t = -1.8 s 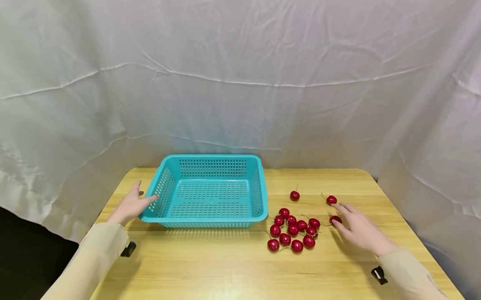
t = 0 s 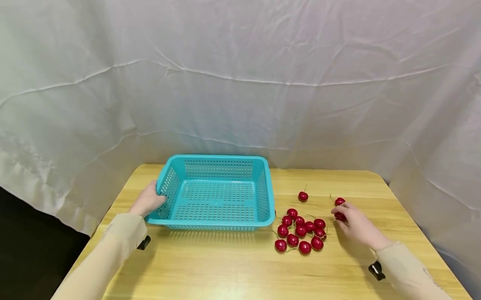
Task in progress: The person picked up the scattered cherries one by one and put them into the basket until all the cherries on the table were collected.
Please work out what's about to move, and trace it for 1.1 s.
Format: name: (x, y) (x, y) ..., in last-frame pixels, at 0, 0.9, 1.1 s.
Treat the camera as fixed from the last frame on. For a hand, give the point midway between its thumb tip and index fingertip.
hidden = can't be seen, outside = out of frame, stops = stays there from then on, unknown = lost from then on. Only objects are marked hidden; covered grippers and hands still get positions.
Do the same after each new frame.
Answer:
red cherry: (340, 216) (284, 189) (270, 182)
right hand: (334, 217) (281, 190) (266, 185)

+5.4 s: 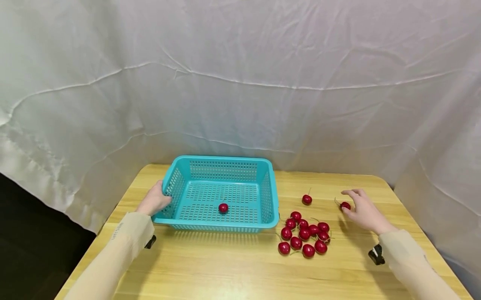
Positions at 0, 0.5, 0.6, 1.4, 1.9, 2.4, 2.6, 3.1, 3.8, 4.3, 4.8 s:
red cherry: (345, 207) (345, 206) (344, 206) (342, 206) (340, 206) (341, 207) (340, 207) (331, 200) (307, 186) (285, 173) (261, 163)
right hand: (343, 200) (341, 204) (341, 205) (338, 205) (339, 211) (339, 213) (339, 213) (328, 205) (304, 190) (280, 178) (253, 167)

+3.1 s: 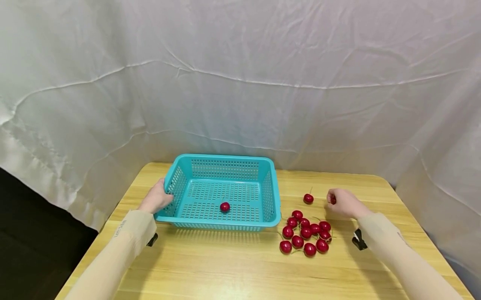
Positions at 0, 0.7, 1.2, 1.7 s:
red cherry: (333, 199) (309, 186) (287, 172) (263, 163)
right hand: (329, 205) (305, 190) (281, 177) (254, 166)

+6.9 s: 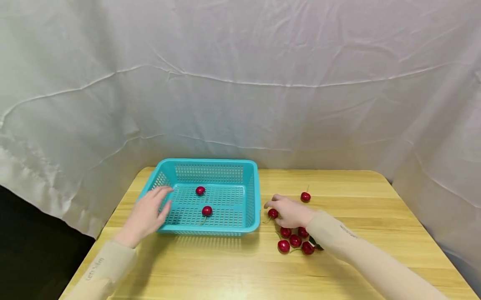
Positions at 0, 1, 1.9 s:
red cherry: (273, 213) (281, 209) (271, 180)
left hand: (174, 195) (230, 232) (222, 218)
right hand: (273, 213) (278, 213) (267, 181)

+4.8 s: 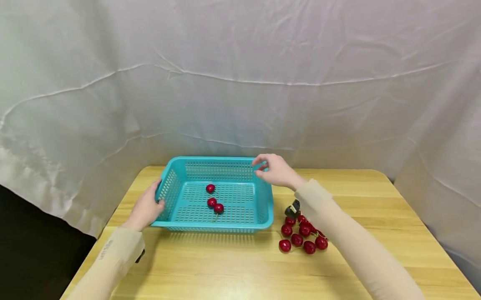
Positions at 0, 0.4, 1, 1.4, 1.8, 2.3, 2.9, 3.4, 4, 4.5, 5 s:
right hand: (255, 170) (286, 177) (309, 194) (305, 197) (301, 196) (302, 198) (304, 202) (304, 203) (307, 204) (306, 202) (302, 196)

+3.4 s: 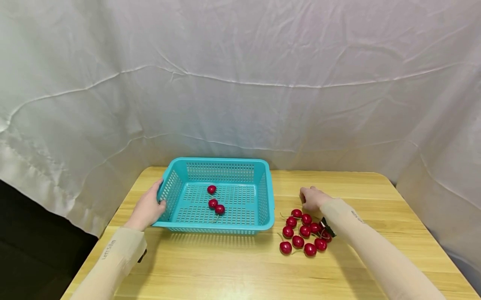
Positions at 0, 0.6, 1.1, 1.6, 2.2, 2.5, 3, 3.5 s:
red cherry: (304, 198) (306, 199) (305, 198) (302, 194) (288, 181) (274, 175) (247, 171) (229, 173)
right hand: (305, 205) (308, 206) (307, 204) (303, 198) (285, 185) (270, 178) (243, 176) (223, 179)

